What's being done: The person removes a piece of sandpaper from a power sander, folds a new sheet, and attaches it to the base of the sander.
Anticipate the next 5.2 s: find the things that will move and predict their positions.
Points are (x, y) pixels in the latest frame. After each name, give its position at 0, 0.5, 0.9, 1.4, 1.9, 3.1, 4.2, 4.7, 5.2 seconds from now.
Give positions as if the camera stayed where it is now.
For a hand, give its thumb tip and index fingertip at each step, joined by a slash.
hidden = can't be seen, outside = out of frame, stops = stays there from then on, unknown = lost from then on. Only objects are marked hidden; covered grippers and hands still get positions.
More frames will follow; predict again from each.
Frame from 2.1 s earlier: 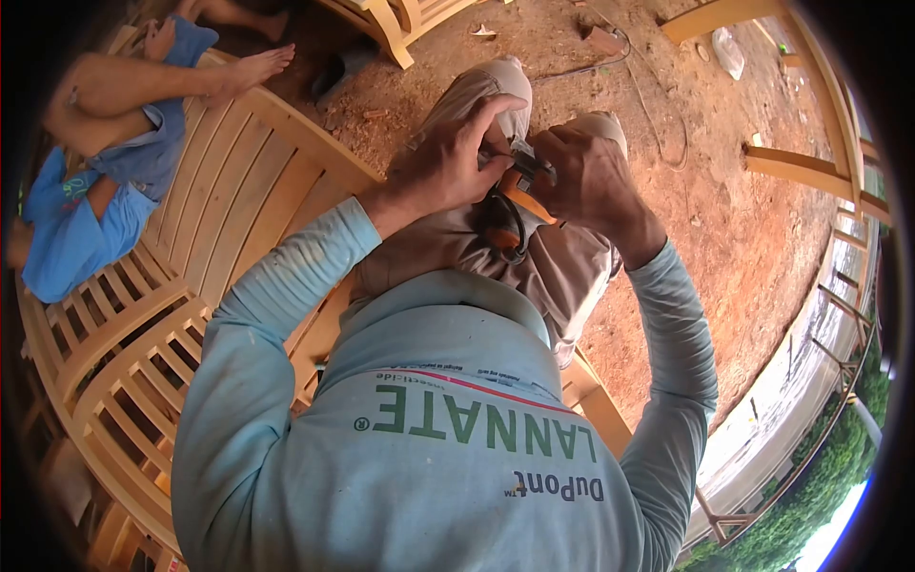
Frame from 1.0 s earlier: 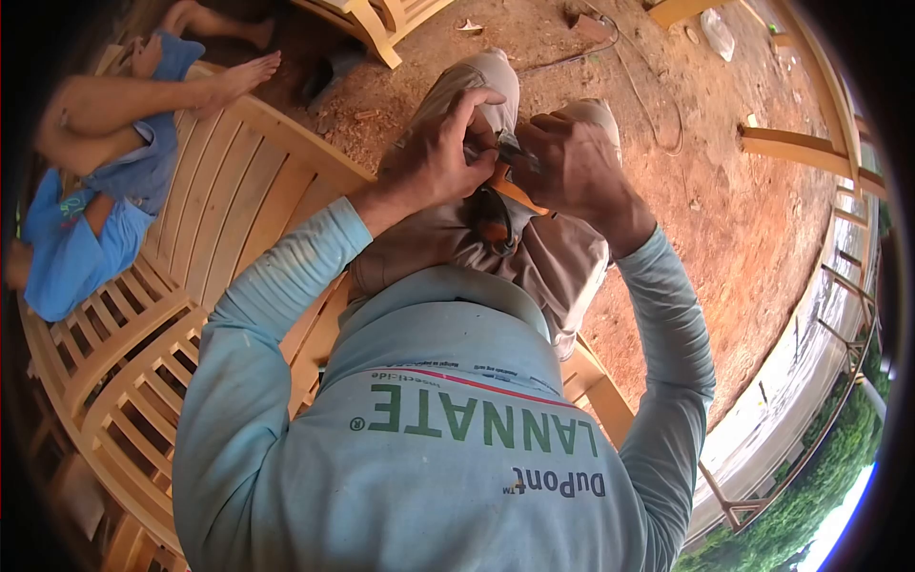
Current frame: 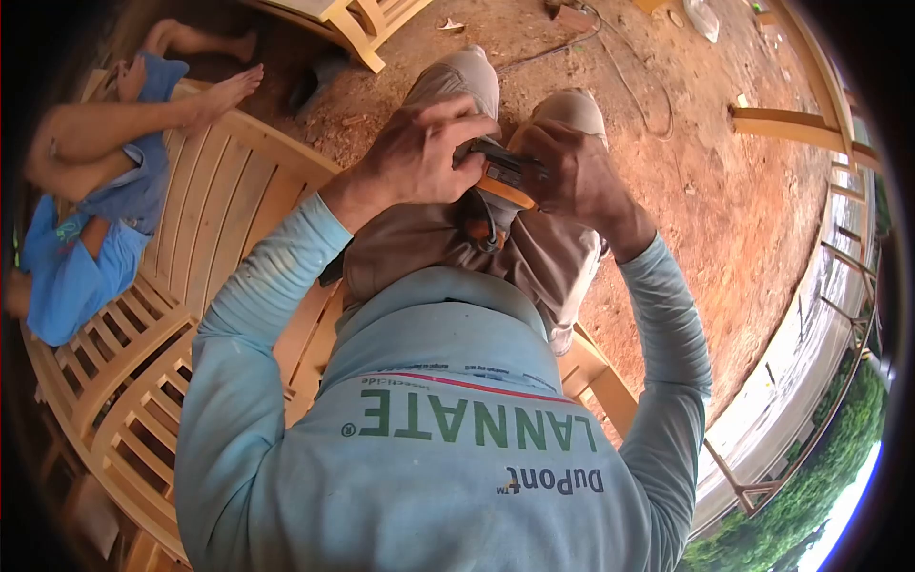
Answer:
gray sandpaper sheet: (503, 152) (530, 163) (533, 165) (535, 166) (529, 160) (510, 151) (522, 160) stops
left hand: (475, 147)/(488, 131) (491, 152)/(502, 144) (489, 152)/(500, 144) (490, 150)/(500, 143) (494, 151)/(504, 141) (482, 154)/(495, 143) (488, 151)/(486, 130) (489, 149)/(489, 135) (470, 147)/(482, 120)
right hand: (530, 166)/(537, 155) (555, 176)/(546, 161) (568, 180)/(556, 159) (575, 190)/(578, 176) (547, 180)/(555, 167) (516, 160)/(528, 152) (563, 185)/(562, 188) stops

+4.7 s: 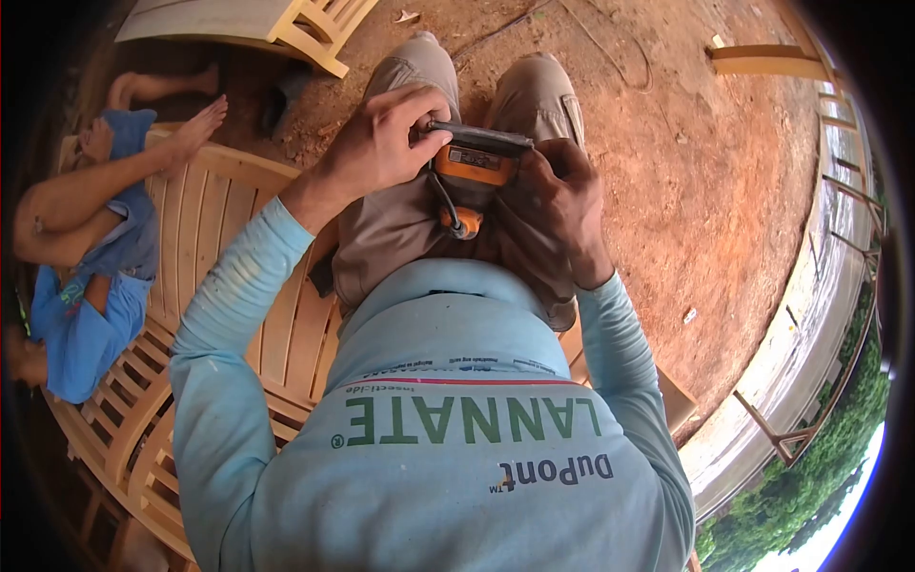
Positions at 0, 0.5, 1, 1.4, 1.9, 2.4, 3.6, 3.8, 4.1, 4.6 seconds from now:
gray sandpaper sheet: (482, 136) (484, 136) (497, 140) (506, 139) (508, 138) (512, 139) (485, 137) stops
left hand: (446, 133)/(441, 119) (427, 135)/(433, 104) (473, 138)/(478, 123) (481, 136)/(477, 122) (485, 137)/(480, 122) (489, 140)/(486, 124) (433, 138)/(423, 129) (430, 136)/(422, 134) stops

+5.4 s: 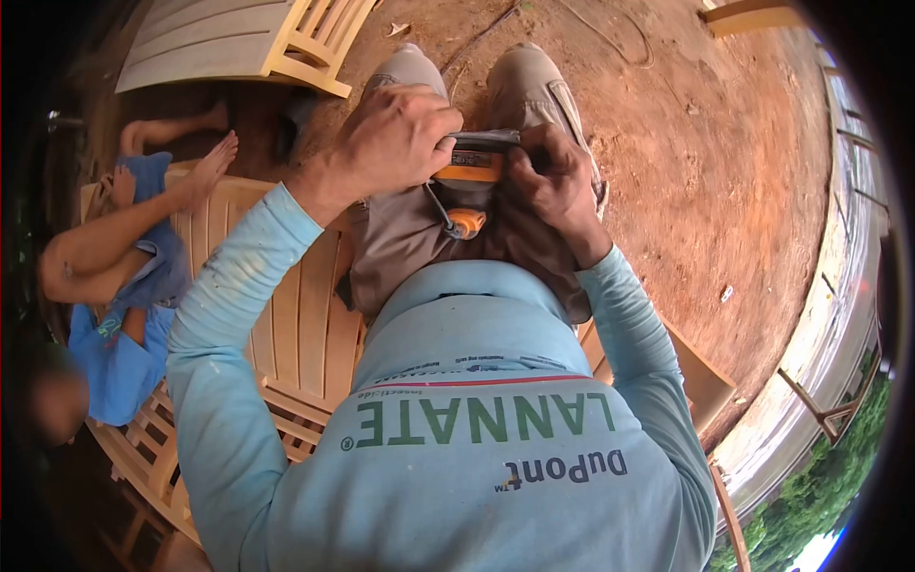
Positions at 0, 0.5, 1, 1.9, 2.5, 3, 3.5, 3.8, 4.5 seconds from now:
left hand: (449, 138)/(445, 129) (450, 136)/(453, 128) (440, 139)/(442, 127) (443, 142)/(443, 129) (448, 140)/(440, 130) (449, 138)/(453, 129) (445, 140)/(436, 118) (438, 142)/(416, 131) (421, 138)/(415, 144)

